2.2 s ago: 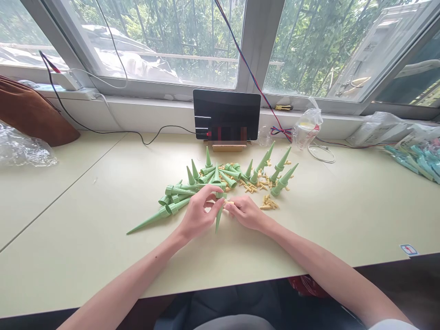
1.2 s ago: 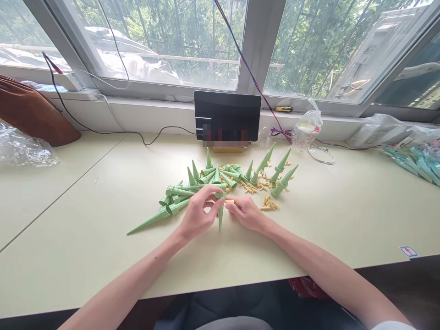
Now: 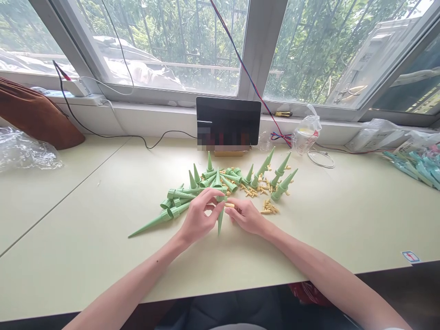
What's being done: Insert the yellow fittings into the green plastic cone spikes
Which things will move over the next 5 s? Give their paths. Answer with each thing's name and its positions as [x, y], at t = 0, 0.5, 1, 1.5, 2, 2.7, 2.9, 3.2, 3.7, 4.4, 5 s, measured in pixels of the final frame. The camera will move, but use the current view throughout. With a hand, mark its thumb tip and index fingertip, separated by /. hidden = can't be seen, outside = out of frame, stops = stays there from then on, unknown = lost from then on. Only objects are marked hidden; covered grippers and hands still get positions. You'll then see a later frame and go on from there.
left hand: [224, 203]/[225, 199] [228, 209]/[230, 197] [228, 208]/[229, 198] [228, 208]/[226, 196] [228, 209]/[227, 196] [230, 209]/[227, 196] [229, 210]/[228, 197] [231, 209]/[228, 196] stops
right hand: [225, 209]/[222, 210] [229, 205]/[234, 223] [228, 205]/[233, 218] [227, 206]/[230, 217] [229, 203]/[234, 222] [228, 205]/[233, 222] [228, 203]/[234, 223] [227, 206]/[231, 220] [227, 205]/[235, 220] [228, 204]/[237, 222] [228, 206]/[231, 220]

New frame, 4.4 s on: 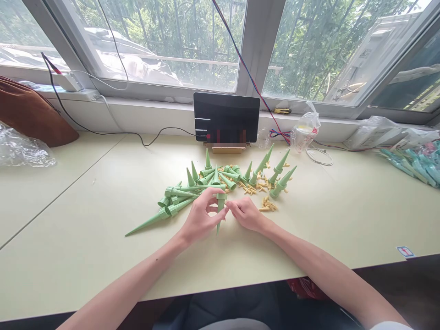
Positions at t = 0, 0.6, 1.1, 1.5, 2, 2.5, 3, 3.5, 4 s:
green plastic cone spike: [221, 208] [220, 207] [221, 208] [221, 208] [221, 208] [222, 207] [226, 208] [223, 198] [228, 192]
right hand: [226, 202]/[235, 220] [226, 204]/[229, 218] [228, 202]/[229, 218] [228, 201]/[232, 217] [228, 200]/[234, 218] [228, 200]/[233, 218] [234, 192]/[234, 214] [239, 189]/[233, 214] [242, 189]/[235, 197]

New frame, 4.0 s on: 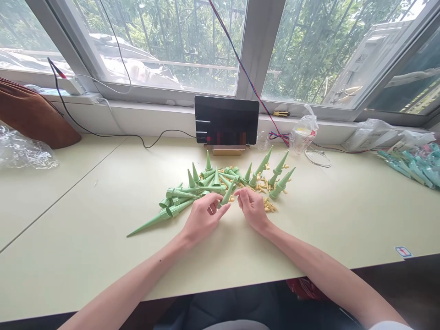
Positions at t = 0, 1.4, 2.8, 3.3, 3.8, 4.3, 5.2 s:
green plastic cone spike: [228, 193] [252, 158] stops
left hand: [228, 205]/[225, 204] [229, 208]/[224, 218] [231, 212]/[230, 221] [229, 211]/[227, 221] [222, 207]/[225, 209] [224, 210]/[226, 213] [224, 211]/[224, 217]
right hand: [242, 190]/[235, 199] [253, 154]/[253, 159] [253, 154]/[251, 153] [234, 194]/[234, 202] [227, 203]/[232, 214] [237, 194]/[230, 186] [233, 198]/[231, 191]

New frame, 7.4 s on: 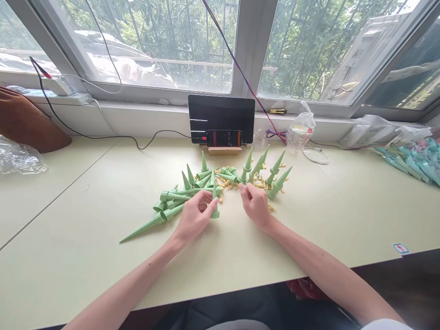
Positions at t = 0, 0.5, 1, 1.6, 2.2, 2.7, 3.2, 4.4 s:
right hand: [241, 186]/[247, 200] [239, 193]/[236, 182] [237, 196]/[231, 189] [230, 204]/[224, 198] [230, 203]/[226, 203] [229, 205]/[227, 206] [226, 203]/[224, 208] [226, 204]/[220, 205]

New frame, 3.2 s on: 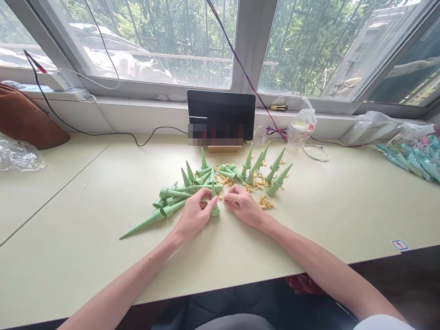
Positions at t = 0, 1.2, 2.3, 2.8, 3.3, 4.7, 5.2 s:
right hand: [226, 200]/[223, 205] [226, 201]/[219, 202] [226, 197]/[222, 197] [226, 199]/[222, 197] [227, 198]/[222, 197] [226, 200]/[221, 199] [226, 201]/[220, 200]

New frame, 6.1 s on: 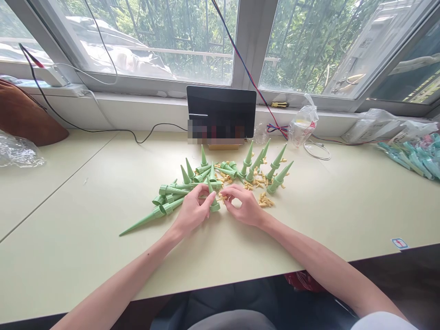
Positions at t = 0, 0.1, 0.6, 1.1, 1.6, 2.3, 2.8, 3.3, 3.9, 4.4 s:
left hand: [218, 193]/[213, 195] [218, 193]/[213, 195] [218, 194]/[212, 196] [218, 194]/[211, 197] [218, 195]/[212, 196] [221, 203]/[216, 191] [219, 201]/[217, 186] [219, 202]/[220, 194] [219, 203]/[220, 194] [220, 205]/[223, 195]

